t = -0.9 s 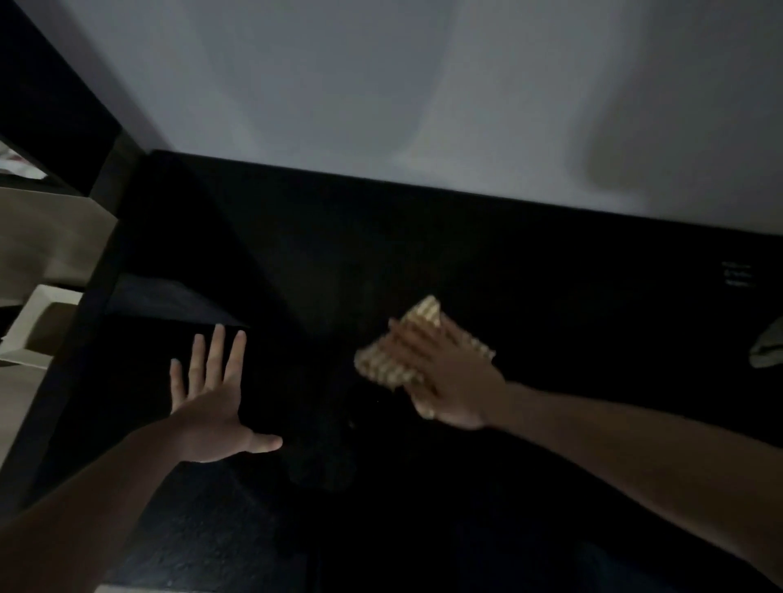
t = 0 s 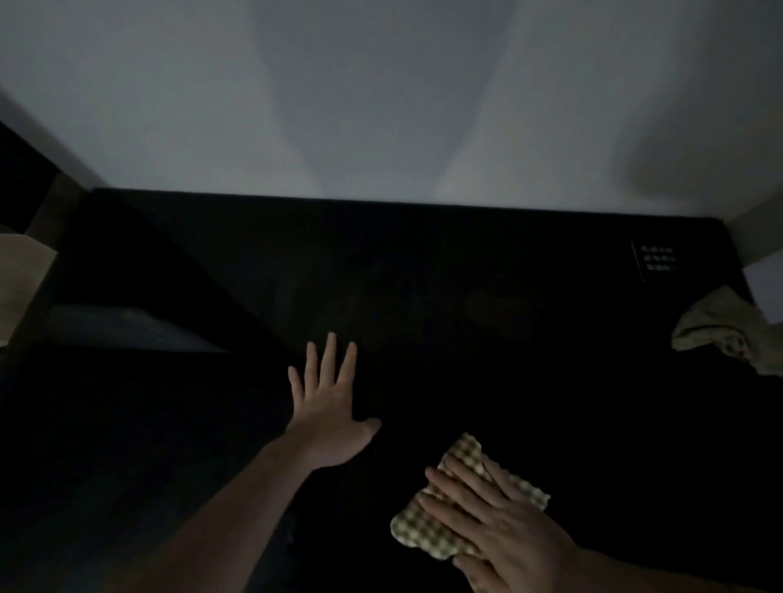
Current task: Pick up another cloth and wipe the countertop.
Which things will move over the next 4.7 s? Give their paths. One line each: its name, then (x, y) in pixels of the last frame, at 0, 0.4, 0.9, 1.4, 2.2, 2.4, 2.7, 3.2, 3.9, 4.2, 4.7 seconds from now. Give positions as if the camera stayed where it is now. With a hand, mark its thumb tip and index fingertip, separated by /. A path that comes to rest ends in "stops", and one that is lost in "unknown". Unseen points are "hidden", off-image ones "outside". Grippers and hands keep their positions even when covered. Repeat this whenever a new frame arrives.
yellow checkered cloth: (462, 499) (463, 311) (485, 244) (498, 452) (334, 277) (376, 264) (443, 297) (511, 527) (520, 328) (582, 488) (614, 291)
left hand: (380, 418)/(353, 339) (397, 415)/(355, 340) (395, 418)/(352, 339) (397, 418)/(354, 340) (395, 419)/(354, 338) (395, 418)/(354, 339) (394, 418)/(355, 339) (377, 413)/(355, 341) (378, 407)/(357, 340) (388, 400)/(358, 338) (551, 425)/(486, 330)
right hand: (458, 542)/(433, 484) (446, 341)/(433, 302) (460, 251)/(465, 221) (486, 497)/(463, 439) (323, 298)/(304, 269) (361, 284)/(347, 253) (429, 323)/(417, 285) (510, 578)/(477, 517) (503, 366)/(491, 322) (567, 529)/(543, 469) (594, 302)/(597, 268)

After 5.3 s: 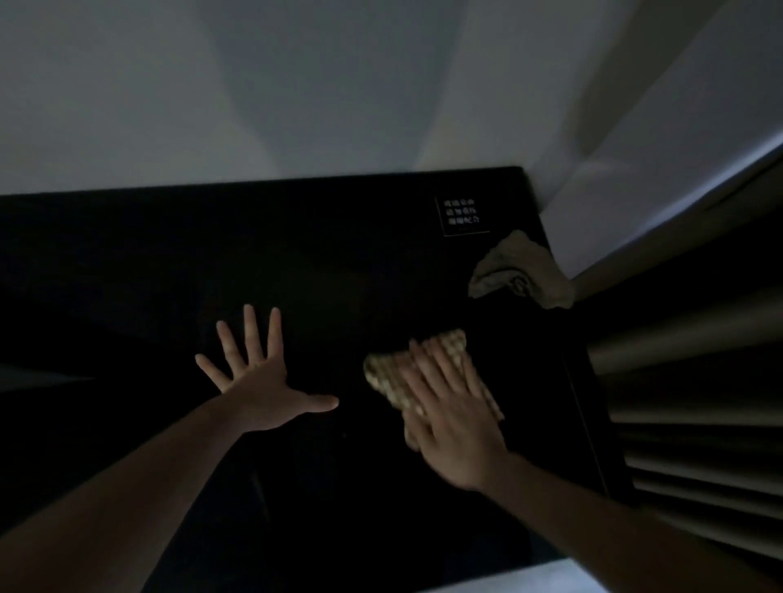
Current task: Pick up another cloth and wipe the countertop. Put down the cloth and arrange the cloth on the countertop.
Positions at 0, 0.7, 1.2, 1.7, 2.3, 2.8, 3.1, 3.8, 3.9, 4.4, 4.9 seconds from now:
yellow checkered cloth: (428, 377) (542, 348) (546, 384) (381, 290) (371, 205) (279, 232) (377, 222) (407, 296) (407, 296) (432, 253) (490, 183)
left hand: (341, 404)/(283, 313) (345, 409)/(282, 314) (344, 411)/(282, 317) (341, 407)/(282, 314) (338, 404)/(276, 311) (337, 400)/(275, 308) (338, 402)/(273, 309) (339, 401)/(274, 308) (340, 399)/(271, 308) (424, 246)/(381, 245) (473, 196)/(451, 174)
right hand: (409, 408)/(403, 360) (518, 363)/(529, 325) (511, 389)/(539, 353) (362, 309)/(362, 268) (342, 212)/(355, 179) (263, 251)/(249, 217) (356, 231)/(357, 200) (421, 273)/(422, 263) (418, 273)/(429, 277) (436, 227)/(434, 227) (516, 163)/(527, 128)

